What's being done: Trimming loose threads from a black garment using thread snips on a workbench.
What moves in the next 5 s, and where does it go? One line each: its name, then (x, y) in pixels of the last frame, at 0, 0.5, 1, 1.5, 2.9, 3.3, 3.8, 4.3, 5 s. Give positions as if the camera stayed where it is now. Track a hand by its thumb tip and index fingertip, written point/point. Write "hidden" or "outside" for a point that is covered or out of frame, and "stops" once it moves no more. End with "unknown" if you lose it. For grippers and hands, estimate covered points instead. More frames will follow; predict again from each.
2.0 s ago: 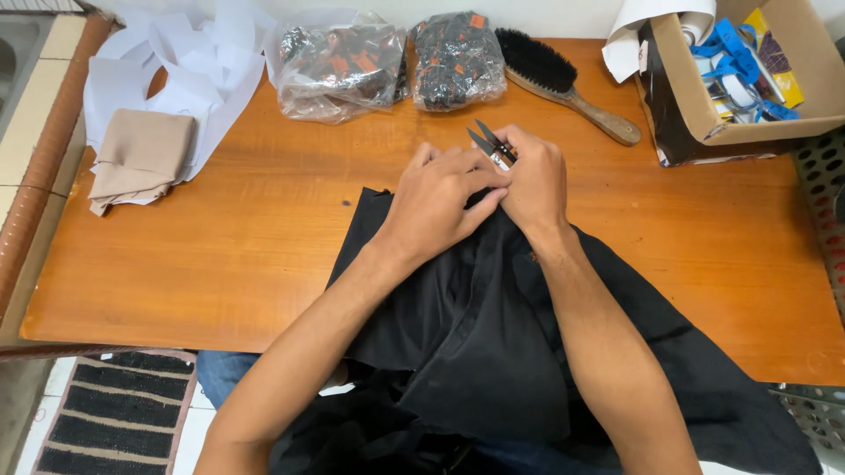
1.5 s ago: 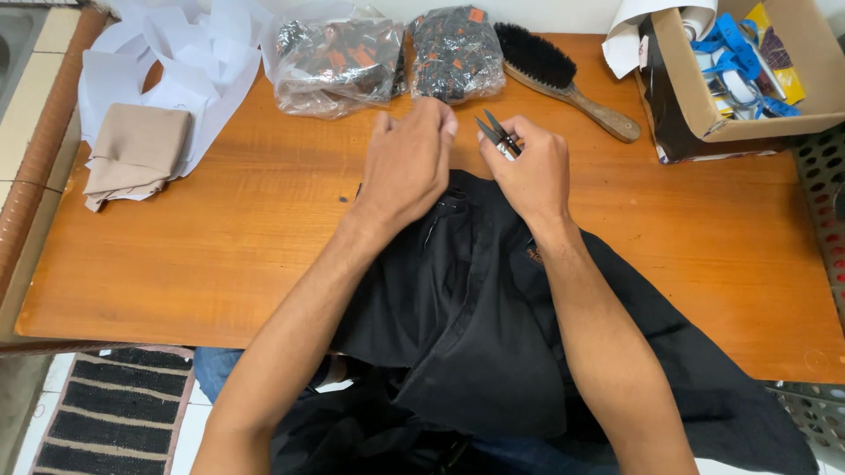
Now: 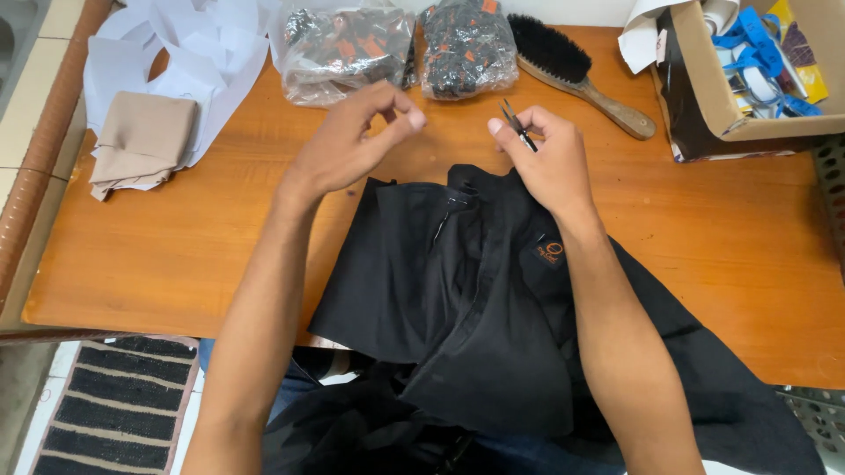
black garment: (491, 323) (473, 312) (457, 309) (458, 310) (458, 309) (462, 312) (465, 306) (470, 301) (474, 303)
thread snips: (519, 128) (502, 164) (485, 156) (485, 153) (483, 153) (481, 154) (517, 136) (548, 121) (541, 134)
left hand: (419, 116)/(413, 131) (402, 199)/(400, 200) (419, 193)/(423, 191) (420, 193)/(422, 194) (423, 179)/(423, 181) (382, 142)/(371, 114) (375, 183)/(356, 181) (339, 118)/(321, 142) (400, 159)/(378, 168)
right hand: (495, 123)/(503, 147) (478, 202)/(500, 176) (446, 195)/(478, 170) (447, 191)/(478, 167) (445, 190)/(474, 168) (444, 187)/(480, 172) (476, 175)/(515, 155) (510, 161)/(544, 139) (513, 169)/(538, 151)

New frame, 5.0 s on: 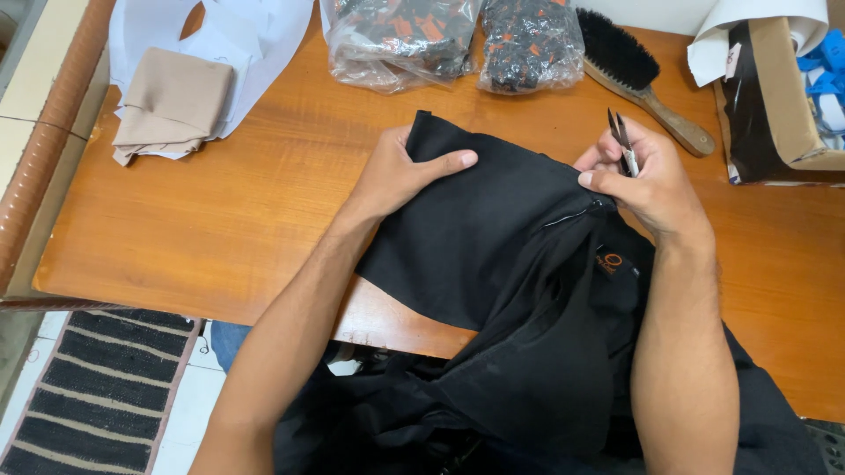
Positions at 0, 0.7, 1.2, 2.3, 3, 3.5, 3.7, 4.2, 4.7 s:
thread snips: (625, 145) (628, 145) (639, 128) (534, 163) (532, 180) (538, 193) (540, 197) (541, 198) (536, 180)
left hand: (473, 157)/(445, 164) (435, 115)/(437, 120) (466, 138)/(445, 175) (505, 177)/(511, 185) (500, 164)/(506, 156) (507, 174)/(514, 167) stops
right hand: (585, 178)/(618, 163) (589, 181)/(625, 163) (588, 138)/(625, 142) (534, 161)/(511, 158) (532, 161)/(518, 158) (528, 170)/(516, 164) (530, 167)/(517, 165) (529, 170)/(516, 170) (536, 162)/(522, 159)

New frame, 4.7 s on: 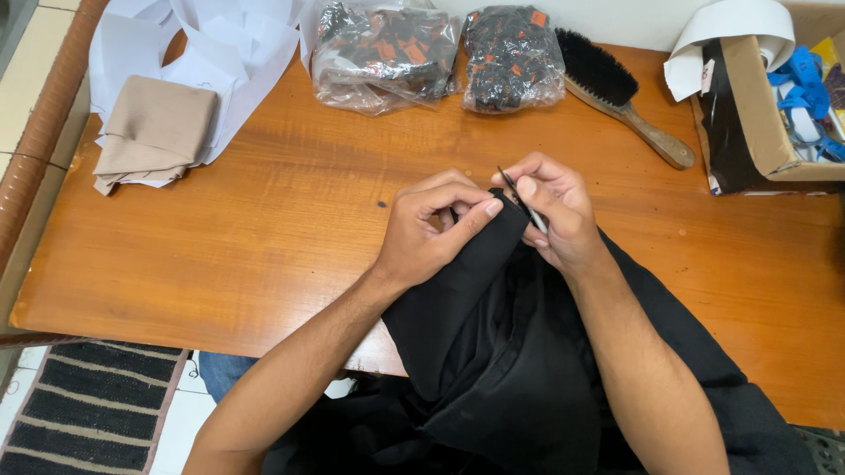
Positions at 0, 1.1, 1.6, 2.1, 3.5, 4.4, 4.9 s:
black garment: (528, 347) (527, 346) (532, 351) (537, 377) (556, 362) (555, 353) (552, 350)
thread snips: (524, 202) (567, 157) (551, 156) (559, 163) (664, 137) (587, 164) (570, 175)
left hand: (495, 201)/(501, 199) (452, 166)/(443, 172) (480, 218)/(475, 212) (497, 250)/(480, 162) (456, 143)/(460, 142) (524, 175)/(526, 166) (523, 170)/(527, 157)
right hand: (523, 185)/(510, 181) (540, 160)/(545, 154) (526, 165)/(534, 157) (534, 170)/(541, 165) (643, 137)/(653, 144) (537, 176)/(571, 166) (534, 177)/(549, 148)

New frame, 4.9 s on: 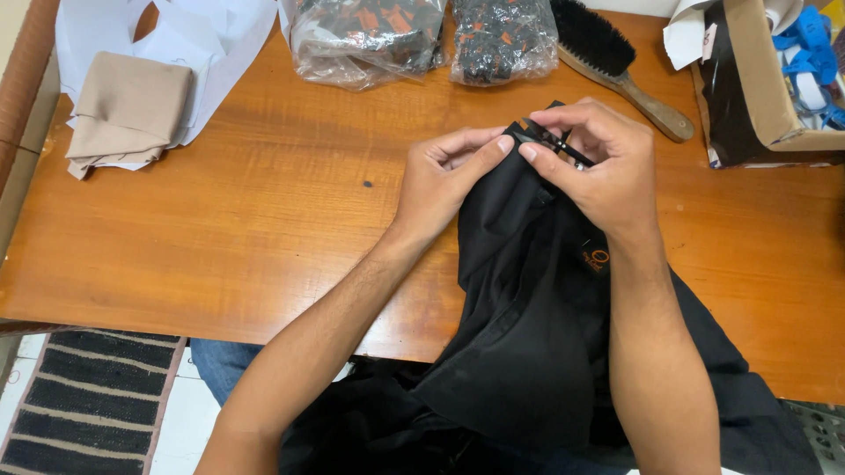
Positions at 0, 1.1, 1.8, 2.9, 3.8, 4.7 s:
left hand: (508, 140)/(512, 127) (512, 143)/(516, 130) (512, 144)/(516, 130) (512, 144)/(515, 131) (511, 147)/(513, 135) (534, 191)/(533, 185)
right hand: (519, 147)/(535, 116) (525, 137)/(531, 122) (526, 139)/(532, 127) (522, 140)/(530, 125) (525, 145)/(533, 117) (539, 151)/(541, 152)

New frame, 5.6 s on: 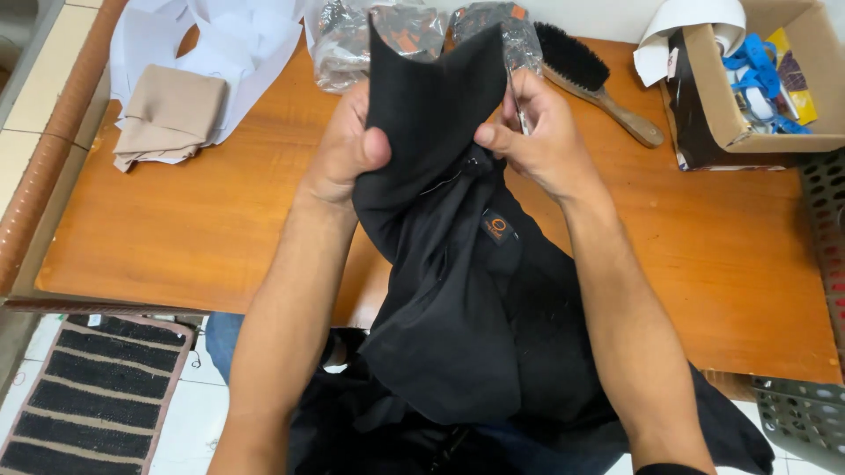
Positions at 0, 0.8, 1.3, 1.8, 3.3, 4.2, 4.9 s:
black garment: (469, 297) (438, 291) (429, 292) (474, 327) (384, 315) (419, 278) (432, 273)
thread snips: (519, 112) (541, 151) (539, 244) (564, 153) (618, 195) (629, 128) (635, 134)
left hand: (384, 146)/(441, 96) (245, 10)/outside (259, 79)/(335, 56) (499, 163)/(507, 159) (373, 192)/(357, 198) (417, 149)/(427, 148) (423, 231)/(415, 228)
right hand: (476, 129)/(515, 116) (472, 166)/(524, 150) (487, 280)/(536, 255) (498, 201)/(564, 171) (569, 231)/(607, 198) (571, 149)/(616, 135) (579, 150)/(625, 140)

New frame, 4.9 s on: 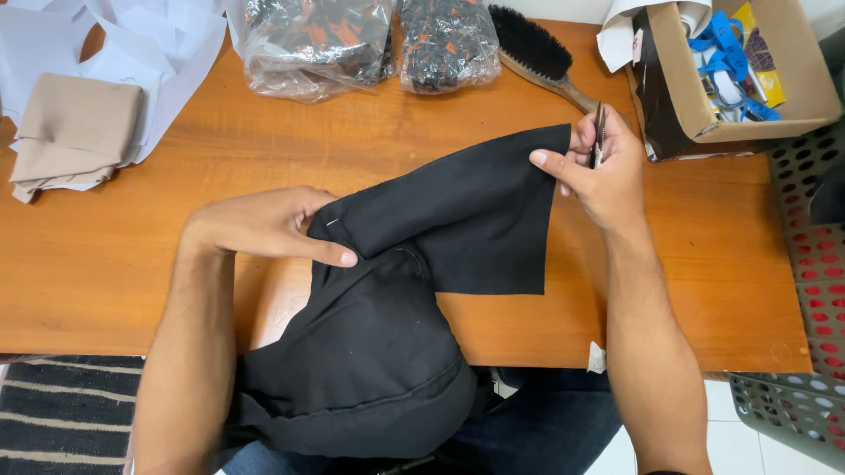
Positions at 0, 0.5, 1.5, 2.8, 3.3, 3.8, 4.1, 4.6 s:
black garment: (383, 306) (324, 315) (372, 333) stops
thread snips: (598, 136) (508, 167) (537, 161) (505, 204) stops
left hand: (365, 264)/(358, 260) (269, 221)/(240, 234) (466, 204)/(471, 207) (475, 212)/(479, 209) (475, 215)/(480, 212) (476, 215)/(481, 211) (474, 213)/(483, 207) (473, 212)/(484, 204)
right hand: (539, 154)/(588, 142) (450, 192)/(507, 180) (530, 134)/(500, 142) (498, 207)/(488, 200) (494, 209)/(491, 209) (503, 207)/(492, 203) (500, 211)/(495, 208) (498, 209)/(493, 210)

